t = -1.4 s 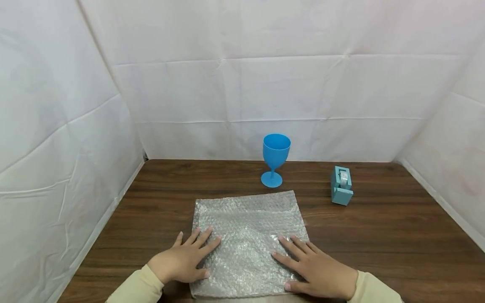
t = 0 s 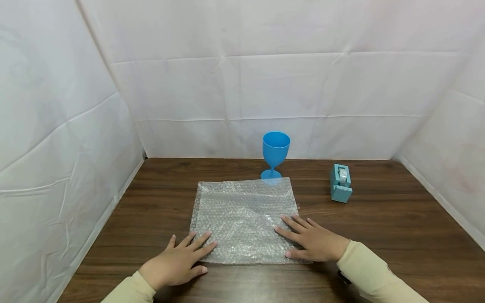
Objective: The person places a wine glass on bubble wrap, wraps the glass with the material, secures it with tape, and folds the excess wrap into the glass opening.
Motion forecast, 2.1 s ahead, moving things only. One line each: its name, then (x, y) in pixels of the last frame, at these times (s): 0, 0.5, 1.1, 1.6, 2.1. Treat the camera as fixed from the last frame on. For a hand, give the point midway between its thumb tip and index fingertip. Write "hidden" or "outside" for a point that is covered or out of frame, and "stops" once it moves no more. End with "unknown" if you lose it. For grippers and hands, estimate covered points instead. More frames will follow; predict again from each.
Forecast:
left hand: (216, 253) (216, 255) (216, 255) (222, 237) (247, 166)

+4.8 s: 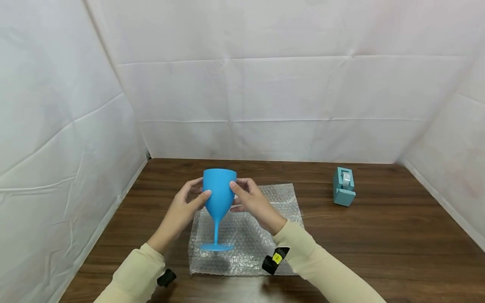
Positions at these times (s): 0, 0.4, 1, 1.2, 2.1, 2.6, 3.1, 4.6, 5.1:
blue plastic wine glass: hidden (210, 211) (211, 215) (211, 215) (210, 216) (211, 216) (214, 216) (223, 216) (224, 217)

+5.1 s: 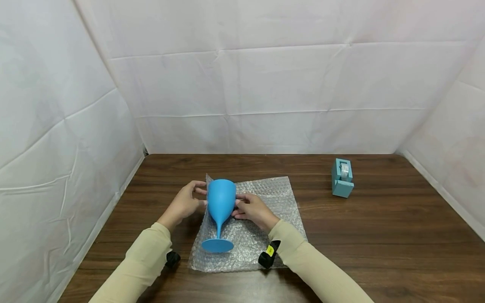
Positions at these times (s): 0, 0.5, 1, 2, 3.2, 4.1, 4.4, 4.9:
blue plastic wine glass: (221, 211) (221, 211) (224, 211) (229, 211) (236, 211) stops
left hand: (209, 191) (210, 191) (213, 193) (217, 190) (225, 190) (228, 189) stops
right hand: (238, 197) (239, 197) (240, 196) (245, 196) (248, 198) stops

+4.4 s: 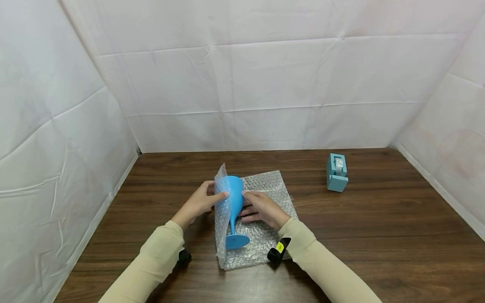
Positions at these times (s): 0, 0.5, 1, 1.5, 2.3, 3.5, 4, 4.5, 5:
left hand: (223, 186) (225, 185) (228, 184) (230, 182) (235, 182) (244, 181) (242, 180) (237, 180) (234, 184)

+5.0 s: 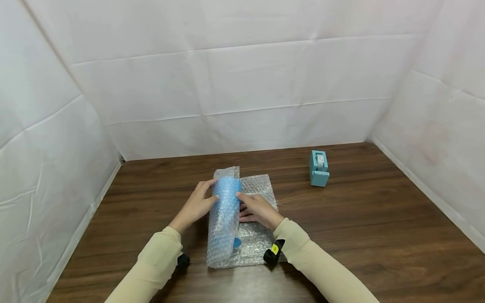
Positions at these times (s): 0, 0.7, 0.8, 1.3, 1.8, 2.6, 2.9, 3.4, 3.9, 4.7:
clear bubble wrap sheet: (231, 221) (233, 221) (233, 221) (235, 221) (238, 220) (241, 220) (241, 219) (242, 220) stops
blue plastic wine glass: (227, 209) (228, 208) (229, 209) (231, 208) (232, 208) (235, 207) (235, 208) (236, 208) stops
left hand: (221, 186) (223, 185) (223, 185) (224, 185) (226, 185) stops
right hand: (240, 195) (241, 196) (242, 196) (245, 195) (247, 195) (251, 195) (253, 191) stops

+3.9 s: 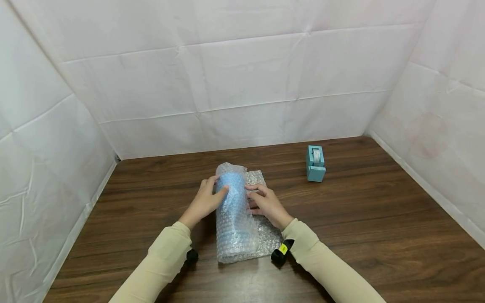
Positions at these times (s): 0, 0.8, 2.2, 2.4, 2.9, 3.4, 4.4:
clear bubble wrap sheet: (239, 216) (241, 215) (245, 213) (246, 213) (246, 212) (247, 211) (250, 210)
blue plastic wine glass: (233, 205) (235, 204) (240, 203) (241, 203) (242, 203) (244, 202) (247, 201)
left hand: (227, 180) (226, 181) (232, 180) (232, 180) (235, 179) (238, 178) (242, 177)
right hand: (248, 188) (250, 189) (254, 190) (254, 190) (256, 189) (258, 190) (258, 184)

